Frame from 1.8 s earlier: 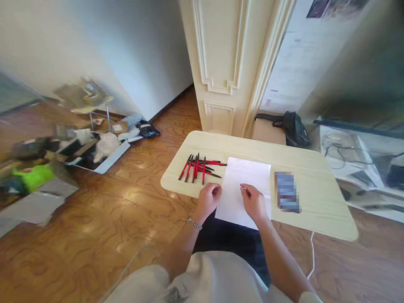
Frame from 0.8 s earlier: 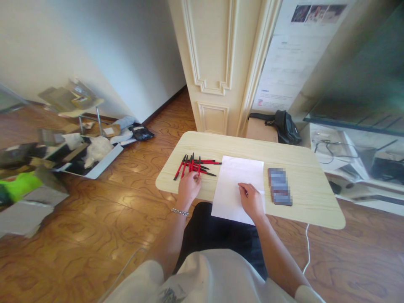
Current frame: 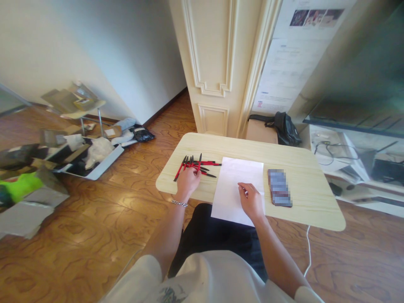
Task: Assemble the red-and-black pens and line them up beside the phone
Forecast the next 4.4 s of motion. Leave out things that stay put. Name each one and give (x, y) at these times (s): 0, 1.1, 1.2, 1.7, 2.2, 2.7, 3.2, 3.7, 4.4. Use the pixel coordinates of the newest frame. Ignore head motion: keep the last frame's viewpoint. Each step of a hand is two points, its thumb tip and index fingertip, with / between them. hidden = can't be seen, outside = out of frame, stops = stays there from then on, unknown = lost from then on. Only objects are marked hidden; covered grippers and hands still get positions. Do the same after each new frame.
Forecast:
red-and-black pen (barrel): (199, 167) (234, 182) (233, 184) (231, 185) (231, 185) (231, 185) (235, 185) (235, 192) (232, 196)
left hand: (201, 172)/(199, 175) (237, 186)/(234, 187) (236, 185)/(234, 186) (226, 185)/(224, 188) (227, 191)/(226, 193) (227, 190)/(226, 191) (228, 187)/(227, 189) (236, 183)/(237, 188) (235, 184)/(235, 191)
right hand: (242, 188)/(238, 185) (244, 179)/(243, 177) (245, 182)/(243, 180) (247, 191)/(244, 189) (249, 192)/(245, 189) (237, 180)/(236, 180) (232, 173)/(236, 176) (235, 176)/(231, 177) (236, 173)/(232, 178)

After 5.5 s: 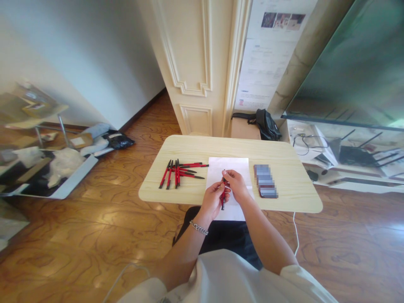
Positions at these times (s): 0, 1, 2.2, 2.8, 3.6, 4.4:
red-and-black pen (barrel): (223, 196) (224, 197) (223, 197) (220, 200) (210, 196) (213, 198)
black pen grip tip: hidden hidden hidden (227, 165) (217, 171) (217, 171)
thin pen ink refill: hidden hidden hidden (224, 177) (213, 177) (223, 171)
left hand: (225, 184)/(227, 185) (226, 184)/(227, 185) (227, 185)/(227, 184) (225, 187)/(227, 182) (215, 184)/(217, 180) (219, 186)/(220, 183)
right hand: (225, 172)/(224, 176) (223, 173)/(222, 175) (224, 174)/(223, 172) (228, 163)/(226, 161) (218, 167)/(219, 170) (222, 170)/(225, 174)

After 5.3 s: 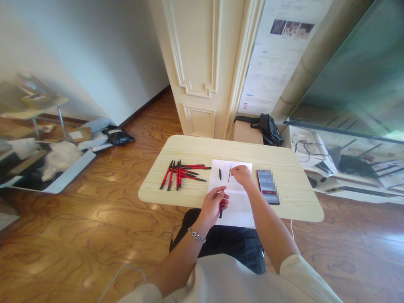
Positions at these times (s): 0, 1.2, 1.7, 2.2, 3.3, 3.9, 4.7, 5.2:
red-and-black pen (barrel): (221, 205) (226, 198) (226, 199) (226, 197) (240, 176) (239, 179) (239, 174) (231, 180)
left hand: (226, 191)/(226, 188) (231, 186)/(227, 182) (229, 186)/(227, 184) (228, 185)/(228, 185) (226, 187)/(225, 186) (216, 188)/(215, 187) (222, 191)/(220, 188) (236, 188)/(234, 181)
right hand: (232, 171)/(231, 176) (231, 184)/(227, 184) (235, 174)/(232, 175) (240, 175)/(237, 174) (240, 178)/(240, 176) (247, 183)/(245, 183) (239, 174)/(240, 177) (231, 180)/(230, 181)

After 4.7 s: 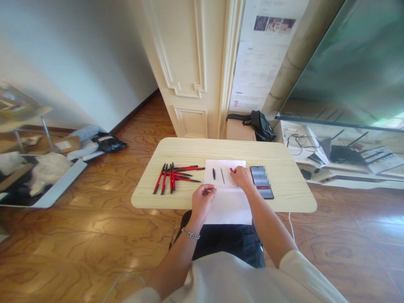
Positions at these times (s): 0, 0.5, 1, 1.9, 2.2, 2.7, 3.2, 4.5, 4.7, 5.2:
red-and-black pen (barrel): (233, 173) (224, 179) (218, 186) (221, 186) (220, 186) (220, 187) (219, 187) (220, 187) (220, 187) (217, 191)
left hand: (216, 190)/(214, 188) (229, 186)/(227, 180) (223, 186)/(222, 185) (224, 187)/(225, 185) (224, 188)/(225, 185) (223, 188)/(225, 184) (221, 188)/(222, 186) (223, 189)/(224, 183) (223, 189)/(224, 184) (220, 190)/(221, 186)
right hand: (233, 172)/(234, 175) (224, 179)/(224, 180) (230, 171)/(228, 169) (225, 175)/(222, 173) (226, 178)/(223, 176) (225, 181)/(221, 178) (222, 173)/(224, 173) (224, 173)/(223, 172) (225, 176)/(223, 176) (221, 174)/(219, 175)

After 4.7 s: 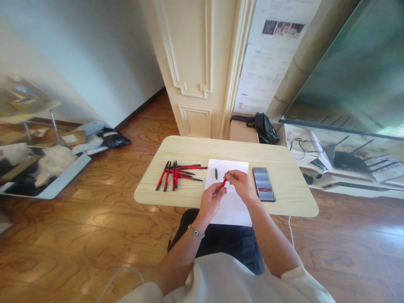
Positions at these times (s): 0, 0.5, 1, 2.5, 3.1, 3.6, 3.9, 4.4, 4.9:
red-and-black pen (barrel): (222, 187) (219, 190) (215, 191) (220, 191) (219, 192) (214, 192) (216, 192) (220, 193) (220, 191)
black pen grip tip: (216, 173) (216, 173) (216, 173) (216, 173) (216, 173) (215, 173) (218, 172) (226, 165) (223, 176)
thin pen ink refill: (227, 174) (221, 177) (215, 175) (224, 175) (221, 177) (214, 177) (216, 177) (223, 176) hidden
left hand: (225, 188)/(226, 184) (222, 189)/(223, 186) (218, 188)/(217, 186) (224, 191)/(224, 188) (222, 190)/(223, 187) (217, 189)/(217, 187) (219, 189)/(218, 187) (224, 191)/(224, 189) (223, 190)/(224, 188)
right hand: (227, 176)/(225, 176) (224, 173)/(221, 175) (220, 170)/(218, 169) (226, 165)/(225, 162) (225, 171)/(223, 169) (213, 172)/(217, 172) (216, 167)/(218, 171) (230, 160)/(229, 158) (224, 170)/(223, 170)

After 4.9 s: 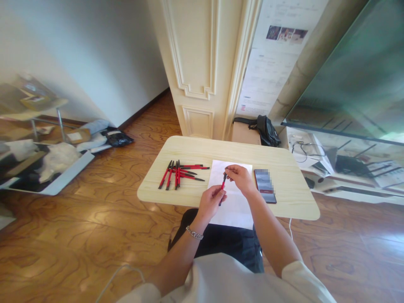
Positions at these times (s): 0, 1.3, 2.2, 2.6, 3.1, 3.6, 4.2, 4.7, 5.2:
right hand: (226, 170)/(225, 170) (232, 176)/(230, 175) (230, 178)/(228, 175) (225, 178)/(226, 180) (229, 176)/(225, 176) (228, 178)/(225, 179) (229, 178)/(225, 179) (229, 178)/(224, 179) (228, 178)/(225, 182)

